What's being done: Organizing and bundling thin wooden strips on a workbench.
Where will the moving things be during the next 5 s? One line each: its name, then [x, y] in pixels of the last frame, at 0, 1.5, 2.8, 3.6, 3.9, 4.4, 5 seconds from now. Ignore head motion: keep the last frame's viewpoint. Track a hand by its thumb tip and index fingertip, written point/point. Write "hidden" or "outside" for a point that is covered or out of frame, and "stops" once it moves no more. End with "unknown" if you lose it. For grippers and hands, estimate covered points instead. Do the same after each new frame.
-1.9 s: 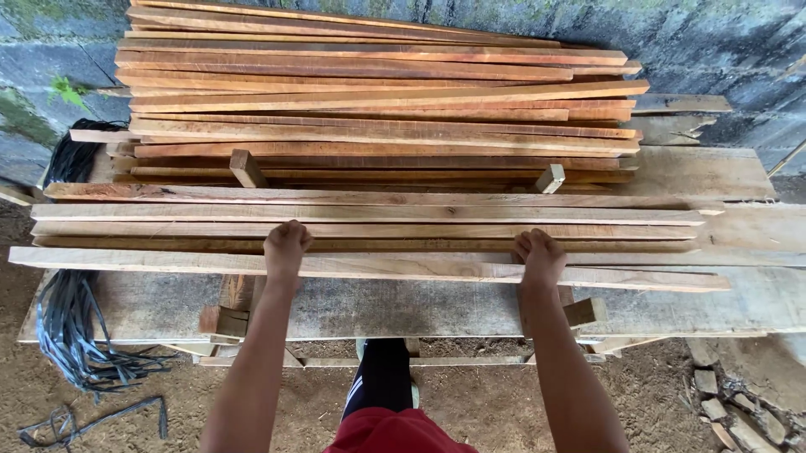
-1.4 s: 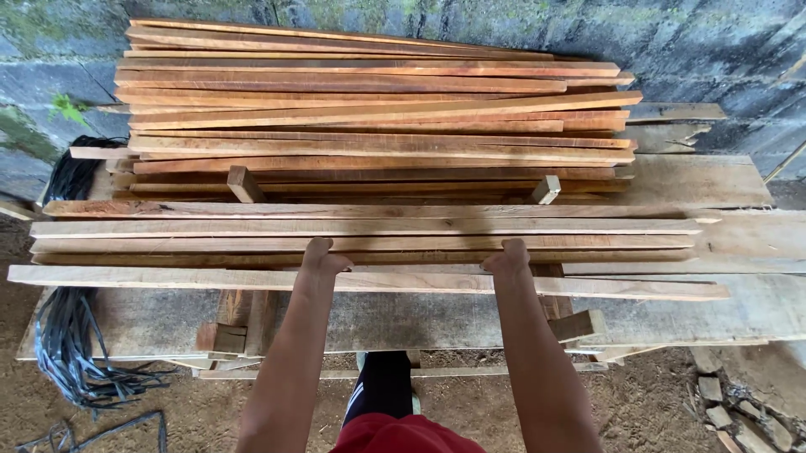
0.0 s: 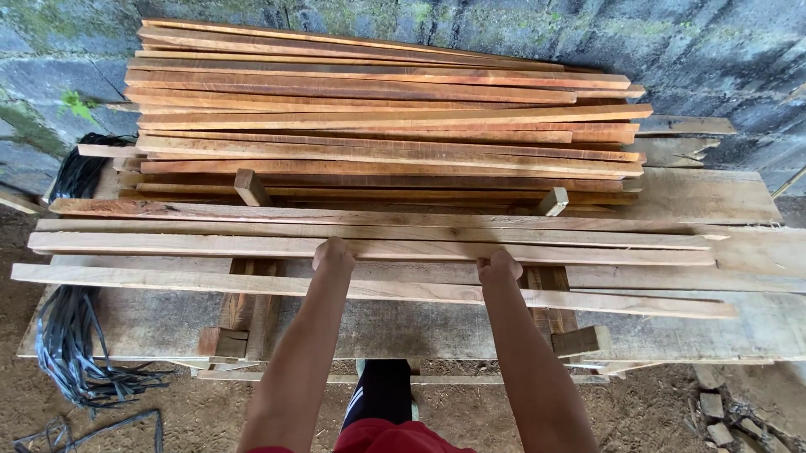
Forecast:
long pale wooden strip stack: [374, 289] [376, 291] [373, 318] stops
left hand: [354, 266]/[349, 256] [324, 302]/[326, 279] [356, 329]/[358, 310] [283, 333]/[293, 311] [283, 330]/[292, 305] [308, 311]/[298, 314] [315, 302]/[306, 311]
right hand: [500, 245]/[509, 259] [487, 311]/[486, 297] [445, 344]/[442, 309] [525, 330]/[525, 325] [524, 330]/[523, 324] [496, 316]/[512, 320] [505, 306]/[512, 307]

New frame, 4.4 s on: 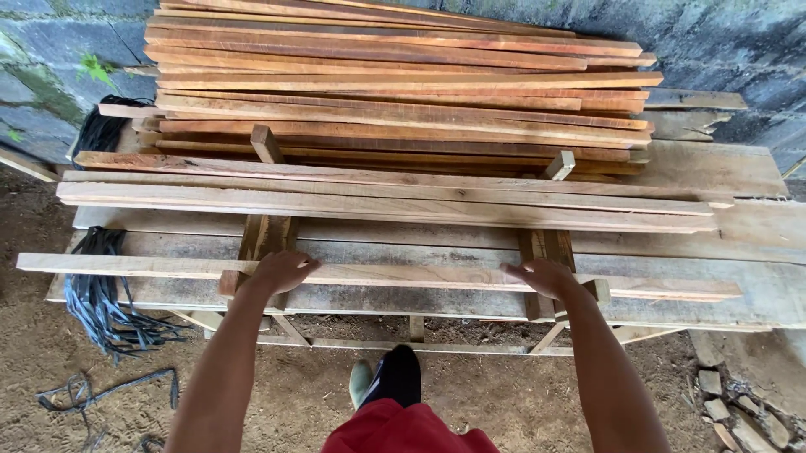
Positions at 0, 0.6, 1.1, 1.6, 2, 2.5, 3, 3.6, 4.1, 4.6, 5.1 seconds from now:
pale pinkish wooden strip stack: [385, 206] [385, 206] [385, 206] [386, 209] [382, 212] [383, 218] [380, 223] [381, 224] [379, 225] [385, 227] [380, 240]
left hand: [321, 261]/[311, 267] [327, 255]/[318, 265] [321, 244]/[320, 251] [307, 221]/[310, 233] [301, 213]/[299, 218] [312, 204]/[312, 226] [311, 209]/[312, 225] [324, 238]/[323, 210] [315, 238]/[324, 217] [317, 237]/[325, 219] [317, 251]/[325, 233]
right hand: [501, 269]/[516, 277] [510, 264]/[516, 266] [509, 265]/[517, 269] [539, 222]/[535, 230] [523, 223]/[523, 229] [526, 214]/[517, 228] [531, 220]/[524, 233] [505, 231]/[509, 211] [509, 239]/[506, 226] [503, 244]/[510, 236] [511, 256]/[514, 251]

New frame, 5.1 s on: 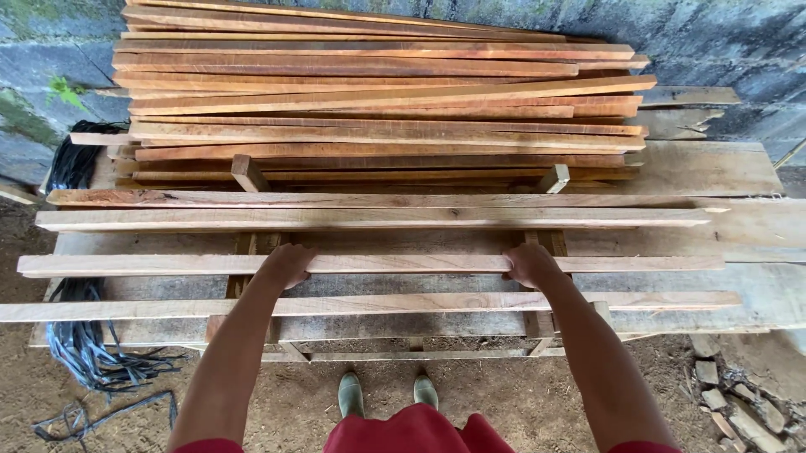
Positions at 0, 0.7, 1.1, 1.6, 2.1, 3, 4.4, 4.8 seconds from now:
pale pinkish wooden strip stack: [371, 264] [367, 286] [366, 289] [371, 286] [372, 285] [374, 282] [364, 289] [360, 288]
left hand: [307, 275]/[315, 256] [321, 282]/[305, 292] [324, 291]/[312, 294] [367, 321]/[364, 280] [309, 319]/[305, 282] [308, 315]/[307, 280] [285, 266]/[279, 286] [289, 267]/[279, 283]
right hand: [508, 274]/[510, 268] [502, 270]/[519, 298] [493, 275]/[499, 282] [449, 322]/[441, 275] [494, 314]/[495, 257] [495, 309]/[502, 274] [514, 260]/[524, 270] [509, 263]/[523, 277]

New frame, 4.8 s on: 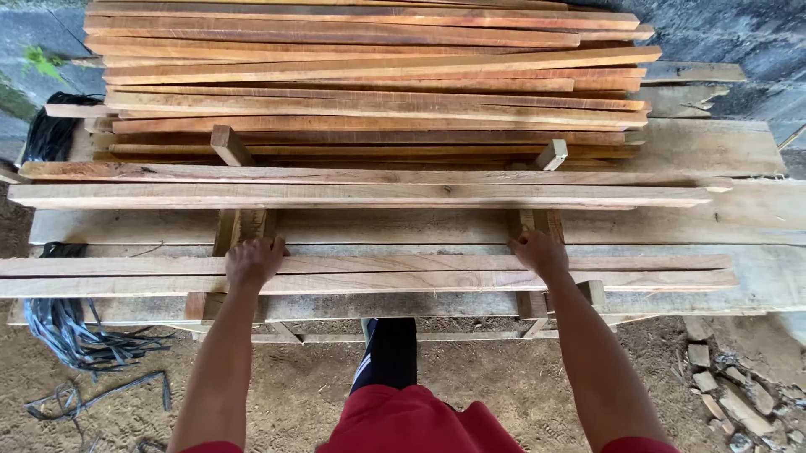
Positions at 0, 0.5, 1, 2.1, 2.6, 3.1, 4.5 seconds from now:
pale tan wooden strip stack: [360, 195] [360, 195] [363, 196] [369, 196] [365, 195] [366, 198] [367, 214]
left hand: [281, 242]/[272, 258] [279, 245]/[277, 251] [267, 195]/[254, 213] [280, 193]/[251, 209] [288, 222]/[286, 201] [289, 222]/[292, 201] [290, 236]/[287, 217]
right hand: [507, 240]/[520, 254] [511, 249]/[510, 248] [538, 195]/[525, 215] [544, 184]/[561, 205] [495, 212]/[495, 187] [495, 213]/[493, 190] [493, 225]/[498, 213]

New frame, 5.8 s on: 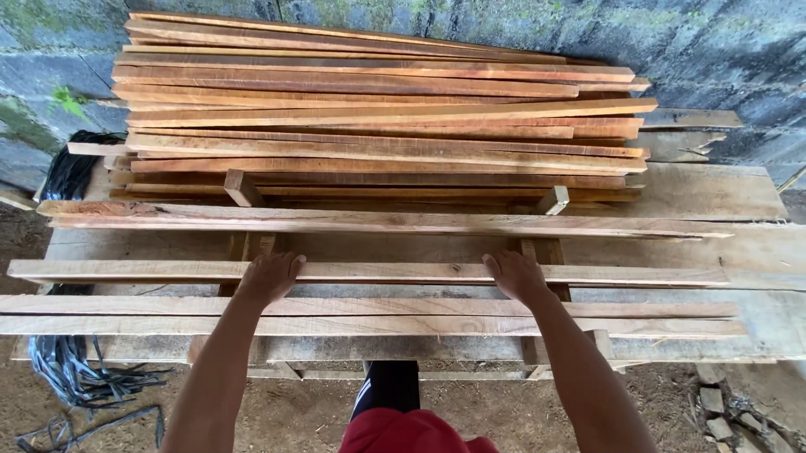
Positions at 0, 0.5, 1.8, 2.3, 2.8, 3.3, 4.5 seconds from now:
pale tan wooden strip stack: [369, 272] [372, 288] [372, 285] [369, 282] stops
left hand: [302, 256]/[292, 272] [294, 278]/[288, 287] [307, 275]/[306, 279] [330, 259]/[320, 269] [349, 270]/[337, 289] [351, 239]/[354, 229] [322, 250]/[325, 229]
right hand: [486, 256]/[496, 271] [490, 278]/[503, 292] [482, 275]/[494, 286] [440, 273]/[456, 292] [439, 270]/[456, 290] [441, 232]/[452, 218] [479, 249]/[489, 238]

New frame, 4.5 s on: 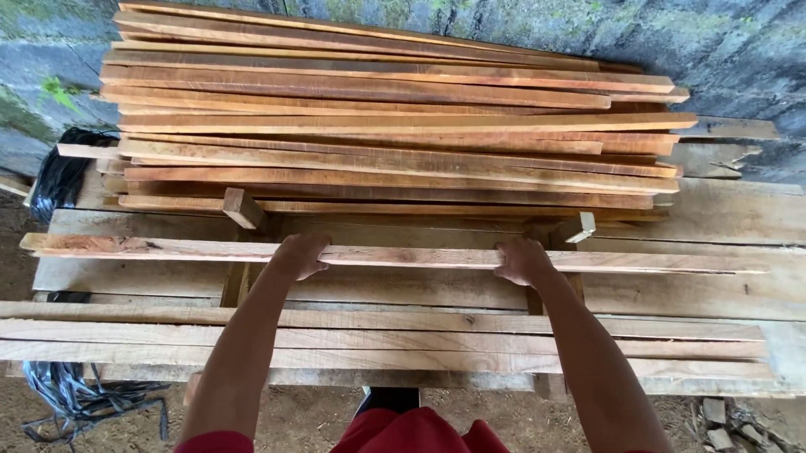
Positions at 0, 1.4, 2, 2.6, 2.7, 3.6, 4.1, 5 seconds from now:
wooden strip stack with orange-brown end: [393, 257] [396, 314] [393, 312] [394, 313] stops
left hand: [325, 267]/[328, 243] [330, 292]/[315, 302] [330, 288]/[320, 295] [324, 288]/[315, 299] [325, 289]/[316, 299] [313, 283]/[305, 309] [314, 285]/[307, 306] [314, 281]/[311, 283]
right hand: [493, 274]/[504, 261] [492, 295]/[502, 309] [496, 294]/[500, 283] [493, 297]/[501, 308] [493, 294]/[497, 297] [506, 291]/[510, 293] [506, 291]/[510, 295] [501, 293]/[507, 306]

